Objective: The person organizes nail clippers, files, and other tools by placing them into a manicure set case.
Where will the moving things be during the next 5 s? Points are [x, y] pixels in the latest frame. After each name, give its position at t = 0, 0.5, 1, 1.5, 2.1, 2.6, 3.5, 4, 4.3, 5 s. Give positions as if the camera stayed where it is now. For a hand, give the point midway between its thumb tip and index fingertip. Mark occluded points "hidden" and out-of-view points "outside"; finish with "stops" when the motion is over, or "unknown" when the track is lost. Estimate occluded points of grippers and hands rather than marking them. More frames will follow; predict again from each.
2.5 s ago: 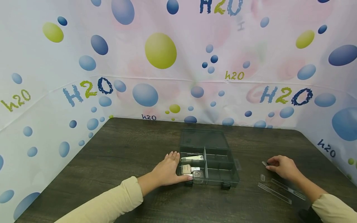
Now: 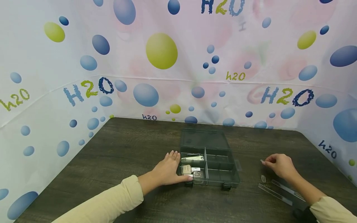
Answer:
small clear plastic cap: [263, 162] [255, 158] [244, 156] [224, 153] [214, 160] hidden hidden hidden hidden hidden
right hand: [265, 165] [257, 162] [245, 159] [225, 156] [215, 162] [216, 160] [245, 160] [262, 175] [264, 182] [263, 182]

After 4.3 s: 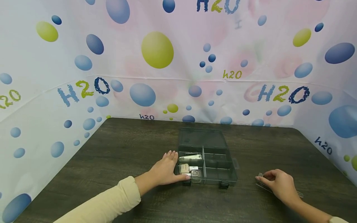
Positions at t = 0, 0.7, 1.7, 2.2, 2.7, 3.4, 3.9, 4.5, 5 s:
small clear plastic cap: [261, 175] [261, 175] [255, 170] [248, 161] [236, 157] [222, 151] [217, 156] [218, 158] [218, 160]
right hand: [261, 180] [260, 180] [256, 173] [249, 165] [237, 159] [224, 154] [218, 159] [218, 159] [224, 152]

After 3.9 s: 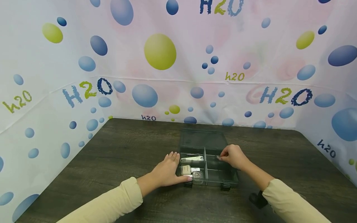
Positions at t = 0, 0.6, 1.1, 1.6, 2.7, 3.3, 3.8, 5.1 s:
long clear plastic sleeve: [274, 193] [274, 193] [274, 193] [274, 193] [274, 193] [274, 193] [275, 193] [271, 186]
right hand: [220, 160] [219, 160] [226, 154] [236, 159] [277, 190] [282, 201] [283, 202] [280, 194]

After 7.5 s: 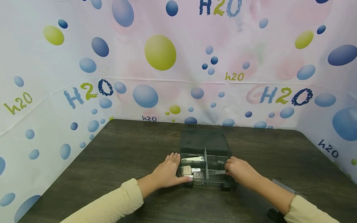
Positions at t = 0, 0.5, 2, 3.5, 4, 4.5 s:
right hand: [227, 176] [227, 178] [278, 176] unknown

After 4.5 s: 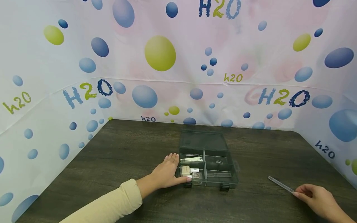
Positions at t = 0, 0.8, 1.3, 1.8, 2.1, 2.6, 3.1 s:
frosted glass nail file: [284, 186] [269, 176] [254, 173] [241, 172] [232, 174] [220, 176] hidden
right hand: [294, 195] [280, 183] [265, 180] [252, 177] [243, 178] [230, 178] unknown

